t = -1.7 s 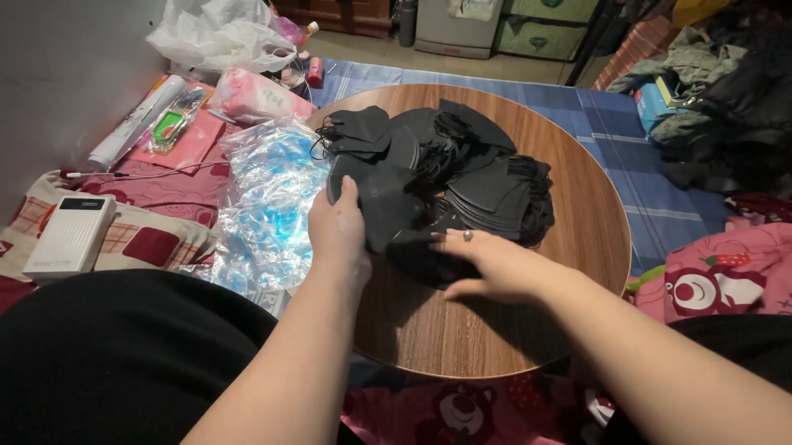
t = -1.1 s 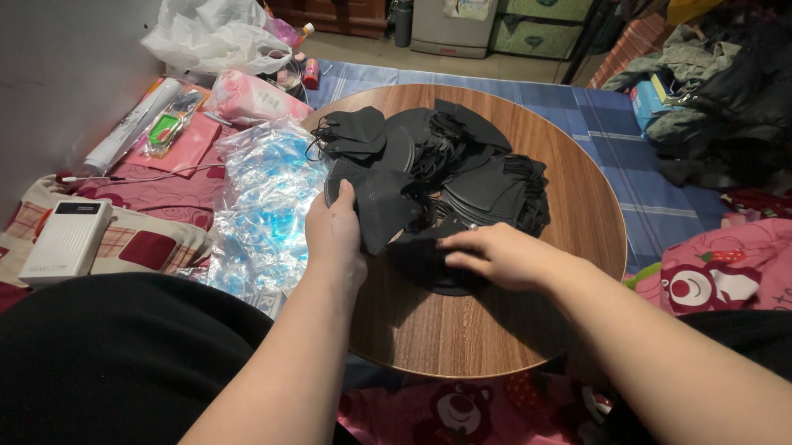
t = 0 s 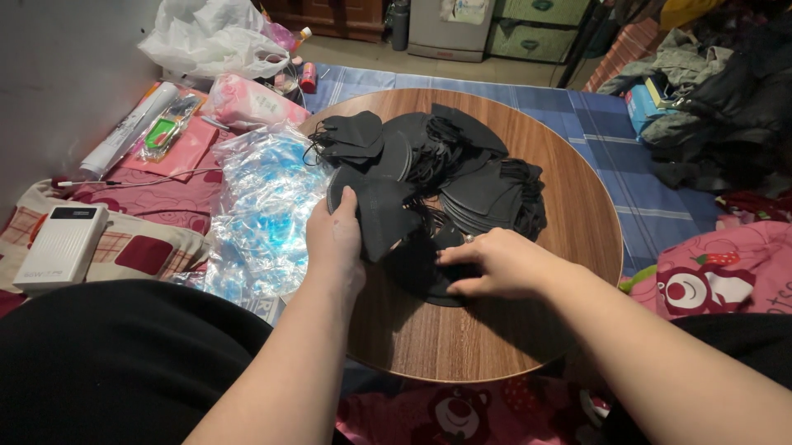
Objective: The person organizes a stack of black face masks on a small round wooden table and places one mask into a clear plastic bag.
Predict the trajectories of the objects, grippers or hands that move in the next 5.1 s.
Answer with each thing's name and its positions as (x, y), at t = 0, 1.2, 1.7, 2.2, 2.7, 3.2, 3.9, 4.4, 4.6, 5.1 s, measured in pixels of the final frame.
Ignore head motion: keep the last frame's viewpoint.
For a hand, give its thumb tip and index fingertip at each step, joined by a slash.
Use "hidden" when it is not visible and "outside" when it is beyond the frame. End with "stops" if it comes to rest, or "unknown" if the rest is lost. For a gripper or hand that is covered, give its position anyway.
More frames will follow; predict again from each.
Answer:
stack of black face masks: (376, 209) (377, 211) (378, 210) (376, 211) (372, 206) (423, 231) (455, 246) (457, 239) (438, 227) (355, 195)
black face mask: (431, 266) (436, 272) (435, 270) (432, 269) (442, 234) (462, 222) (457, 246) hidden hidden hidden
left hand: (349, 180)/(358, 192) (354, 183)/(357, 194) (352, 181)/(357, 193) (349, 182)/(356, 194) (340, 183)/(347, 195) (408, 189)/(411, 199) (399, 194)/(446, 211) (446, 202)/(442, 207) (429, 188)/(428, 193) (323, 172)/(321, 180)
right hand: (449, 288)/(436, 262) (457, 274)/(447, 266) (457, 265)/(451, 259) (475, 290)/(445, 261) (481, 226)/(471, 203) (468, 182)/(470, 180) (454, 212)/(462, 207) (451, 201)/(458, 189) (452, 210)/(460, 208) (456, 313)/(435, 239)

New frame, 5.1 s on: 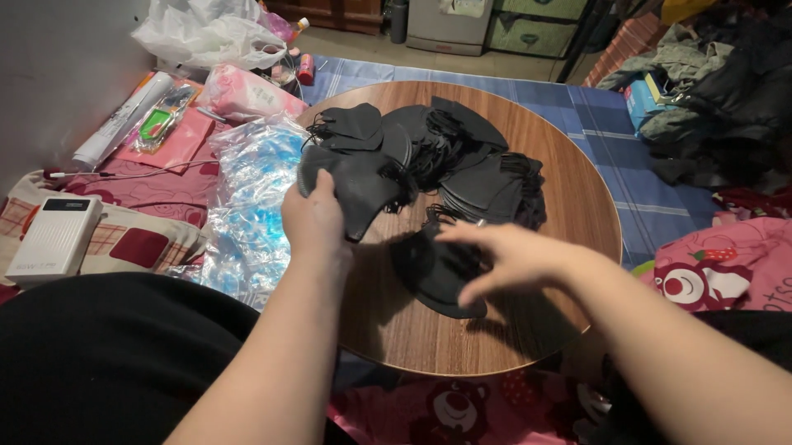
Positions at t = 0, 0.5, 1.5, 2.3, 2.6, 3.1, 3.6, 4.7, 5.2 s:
stack of black face masks: (355, 188) (363, 192) (363, 195) (359, 187) (355, 192) (358, 194) (352, 194) (455, 239) (457, 240)
black face mask: (433, 272) (434, 265) (432, 258) (468, 217) (436, 271) (436, 271) (436, 253) (458, 240) (459, 240)
left hand: (323, 164)/(320, 173) (331, 172)/(330, 181) (339, 176)/(335, 187) (335, 168)/(332, 175) (328, 183)/(327, 189) (332, 182)/(331, 190) (328, 178)/(325, 185) (410, 171)/(438, 195) (409, 186)/(438, 202)
right hand: (456, 308)/(435, 234) (461, 299)/(442, 254) (461, 271)/(457, 264) (502, 211)/(482, 199) (469, 242)/(464, 219) (446, 324)/(424, 263) (459, 262)/(437, 256) (453, 218)/(456, 209) (455, 221)/(461, 216)

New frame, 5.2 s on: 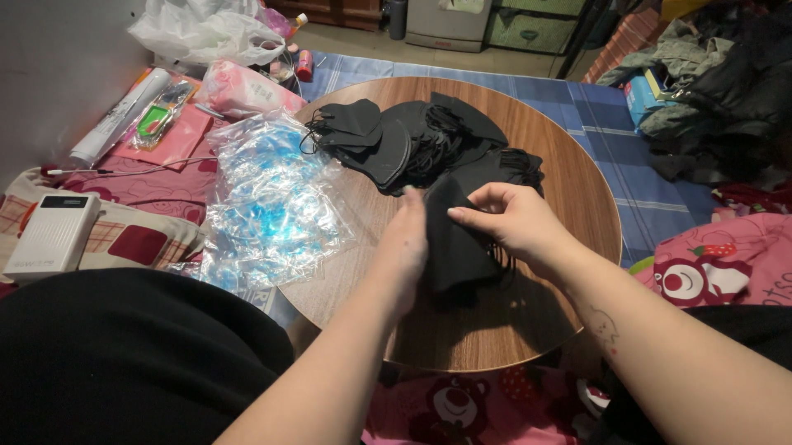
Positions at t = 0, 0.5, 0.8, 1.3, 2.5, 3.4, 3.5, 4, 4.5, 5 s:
stack of black face masks: (455, 235) (460, 236) (433, 201) (341, 181) (353, 190) (355, 191) (362, 192) (428, 225) (458, 233) (460, 234)
black face mask: hidden hidden (447, 273) (447, 273) (439, 263) (470, 204) (483, 188) (468, 225) (462, 233) (462, 234)
left hand: (407, 181)/(436, 197) (451, 205)/(453, 205) (401, 168)/(398, 167) (307, 160)/(312, 169) (318, 168)/(326, 180) (328, 172)/(327, 182) (346, 169)/(339, 180) (419, 195)/(418, 206) (434, 187)/(441, 203) (415, 179)/(442, 201)
right hand: (454, 216)/(460, 211) (444, 232)/(451, 223) (468, 203)/(470, 202) (459, 327)/(433, 251) (469, 285)/(443, 255) (498, 199)/(487, 192) (510, 183)/(499, 179) (466, 180)/(464, 192) (453, 207)/(461, 203) (453, 213)/(462, 206)

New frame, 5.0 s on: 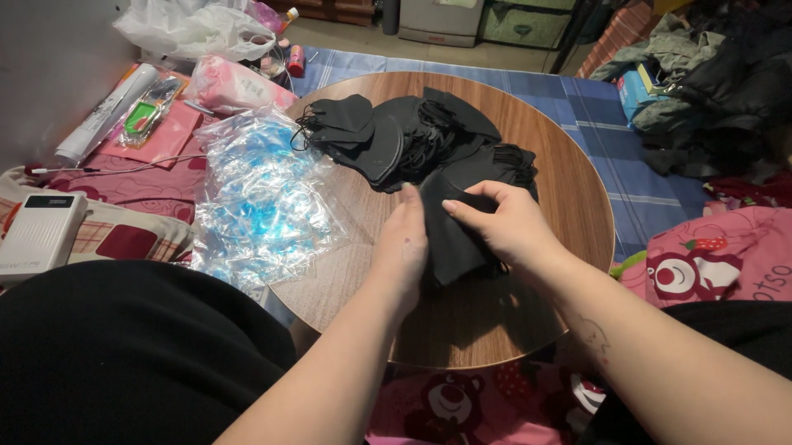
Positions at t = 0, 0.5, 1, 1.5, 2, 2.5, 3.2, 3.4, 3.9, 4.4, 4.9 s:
stack of black face masks: (454, 230) (467, 228) (441, 210) (462, 201) (460, 208) (463, 201) (467, 223) (471, 202) (456, 229) (453, 240) (456, 190)
clear plastic bag: hidden hidden hidden (271, 209) (283, 209) (353, 171) (390, 216) (391, 216) (388, 217) (399, 211) (399, 184)
left hand: (408, 175)/(435, 196) (461, 205)/(455, 200) (424, 177)/(419, 176) (345, 205)/(314, 179) (334, 239)/(298, 196) (370, 191)/(365, 161) (455, 267)/(443, 258) (393, 218)/(401, 200) (399, 253)/(403, 240) (404, 250)/(411, 240) (364, 173)/(359, 163)
right hand: (447, 208)/(455, 202) (449, 194)/(458, 173) (462, 203)/(459, 196) (473, 191)/(475, 190) (456, 196)/(459, 194) (481, 169)/(459, 162) (467, 194)/(463, 204) (472, 186)/(476, 188) (454, 193)/(454, 204) (457, 223)/(470, 225) (465, 200)/(478, 189)

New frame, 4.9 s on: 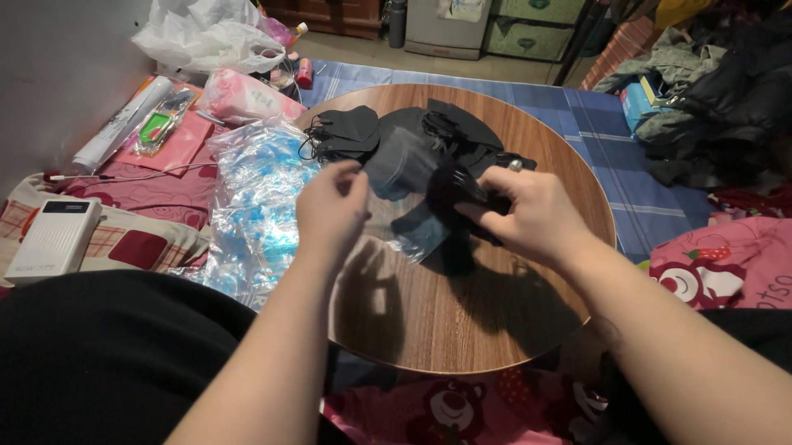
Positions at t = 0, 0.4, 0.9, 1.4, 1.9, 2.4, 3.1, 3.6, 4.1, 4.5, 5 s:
stack of black face masks: (458, 198) (459, 203) (451, 219) (454, 236) (464, 293) (474, 282) (477, 251) (471, 247) (435, 226) (447, 233) (449, 252)
clear plastic bag: (402, 192) (416, 204) (422, 226) (369, 155) (402, 211) (416, 212) (420, 222) (423, 221) (430, 224) (445, 224) (452, 247)
left hand: (369, 181)/(364, 171) (402, 179)/(393, 156) (408, 193)/(416, 189) (385, 179)/(391, 199) (426, 231)/(440, 237) (434, 227)/(448, 223) (446, 239)/(463, 220) (467, 246)/(478, 225) (496, 256)/(509, 233) (512, 262)/(510, 250) (412, 207)/(409, 230)
right hand: (466, 207)/(479, 196) (468, 213)/(472, 205) (465, 231)/(470, 221) (444, 240)/(452, 228) (453, 278)/(432, 231) (462, 264)/(441, 237) (474, 225)/(465, 236) (469, 222)/(471, 222) (454, 224)/(448, 219) (469, 217)/(470, 223) (456, 245)/(454, 205)

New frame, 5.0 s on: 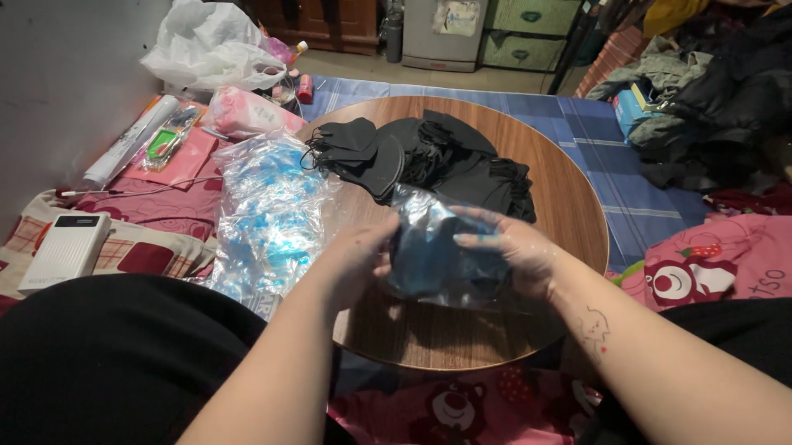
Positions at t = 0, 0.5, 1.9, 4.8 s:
stack of black face masks: (445, 253) (441, 247) (429, 216) hidden
clear plastic bag: (448, 247) (443, 246) (416, 206) hidden
left hand: (408, 211)/(407, 234) (431, 218)/(426, 229) (418, 207)/(408, 213) (372, 217)/(384, 215)
right hand: (451, 245)/(449, 208) (447, 249)/(450, 223) (477, 226)/(483, 217) unknown

